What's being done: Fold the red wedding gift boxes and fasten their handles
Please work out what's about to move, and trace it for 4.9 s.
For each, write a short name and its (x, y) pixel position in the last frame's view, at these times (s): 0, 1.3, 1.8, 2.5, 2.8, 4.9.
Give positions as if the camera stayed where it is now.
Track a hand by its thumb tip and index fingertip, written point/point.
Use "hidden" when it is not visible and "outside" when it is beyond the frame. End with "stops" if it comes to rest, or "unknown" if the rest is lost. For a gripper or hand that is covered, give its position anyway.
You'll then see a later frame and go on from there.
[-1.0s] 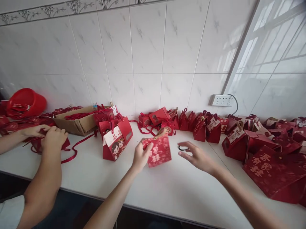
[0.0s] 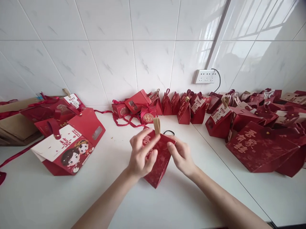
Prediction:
red calligraphy gift box with gold handle: (158, 159) (160, 168) (161, 167) (162, 168) (160, 161) (185, 153)
left hand: (155, 150)/(157, 135) (156, 149)/(166, 143) (157, 147)/(165, 142) (156, 147)/(165, 142) (151, 143)/(156, 137) (168, 169)/(178, 174)
right hand: (168, 144)/(160, 141) (165, 148)/(162, 148) (166, 147)/(165, 151) (164, 146)/(164, 150) (166, 149)/(163, 138) (174, 142)/(162, 141)

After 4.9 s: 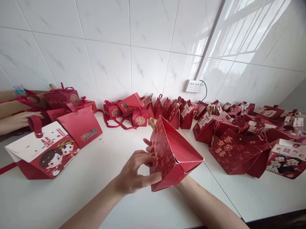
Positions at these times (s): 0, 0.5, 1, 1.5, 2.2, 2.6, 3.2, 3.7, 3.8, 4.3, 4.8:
red calligraphy gift box with gold handle: (171, 155) (177, 130) (165, 117) stops
plain red gift box with window: (82, 127) (82, 127) (82, 127) (82, 127) (99, 110) (151, 147) (150, 161) (152, 162) stops
left hand: (155, 169)/(162, 173) (149, 162)/(157, 154) (151, 171)/(157, 167) (136, 148)/(138, 139) (96, 109)/(97, 111) (143, 136)/(138, 132) (144, 147)/(144, 140) (144, 149)/(152, 143) (144, 149)/(153, 144) (144, 149)/(155, 142) (144, 151)/(155, 141)
right hand: (161, 144)/(151, 143) (181, 129)/(184, 127) (164, 120)/(170, 118) (161, 136)/(162, 141) (157, 141)/(156, 147) (167, 132)/(160, 136) (159, 144)/(158, 140) (159, 143)/(158, 144) stops

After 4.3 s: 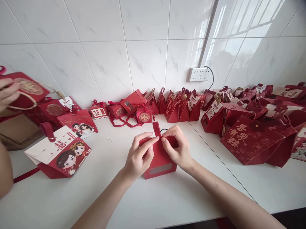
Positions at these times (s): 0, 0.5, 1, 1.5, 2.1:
plain red gift box with window: (159, 158) (160, 157) (157, 147) (163, 127) (161, 128)
left hand: (149, 146)/(159, 138) (150, 147)/(160, 137) (147, 141)/(147, 126) (161, 150)/(150, 130) (157, 148)/(149, 133)
right hand: (164, 137)/(162, 140) (164, 137)/(163, 140) (164, 152)/(159, 145) (170, 130)/(164, 127) (170, 132)/(163, 127)

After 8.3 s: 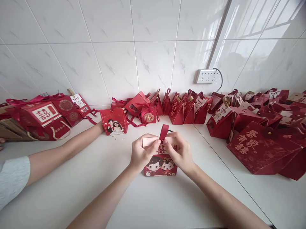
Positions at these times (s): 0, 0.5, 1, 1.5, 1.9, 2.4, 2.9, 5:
cartoon couple gift box with white flap: (160, 158) (160, 158) (160, 158) (163, 138) (160, 131) (179, 144) (176, 140) hidden
left hand: (161, 141)/(159, 142) (159, 140)/(159, 145) (159, 140)/(158, 143) (145, 131)/(144, 126) (158, 136)/(150, 127) (160, 148)/(168, 143) (162, 148)/(157, 133) unknown
right hand: (165, 140)/(165, 143) (165, 140)/(165, 144) (167, 143)/(165, 142) (173, 128)/(172, 136) (170, 133)/(167, 130) unknown

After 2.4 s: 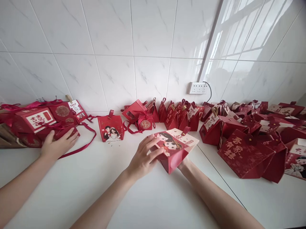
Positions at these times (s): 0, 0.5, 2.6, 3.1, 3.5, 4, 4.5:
red calligraphy gift box with red handle: (244, 155) (244, 155) (244, 155) (244, 155) (244, 155) (214, 139) (153, 153)
left hand: (156, 153)/(163, 147) (157, 153)/(153, 137) unknown

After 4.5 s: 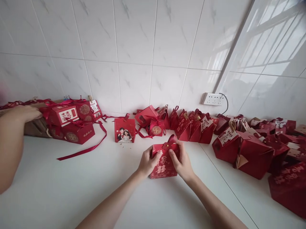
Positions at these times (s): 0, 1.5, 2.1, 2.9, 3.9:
red calligraphy gift box with red handle: (164, 160) (167, 171) (166, 173) stops
left hand: (161, 150)/(158, 155) (166, 155)/(168, 155) (167, 156)/(173, 154) stops
right hand: (170, 148)/(170, 143) (175, 154)/(172, 159) (174, 156)/(173, 156) (174, 154)/(171, 156) (174, 156)/(173, 158)

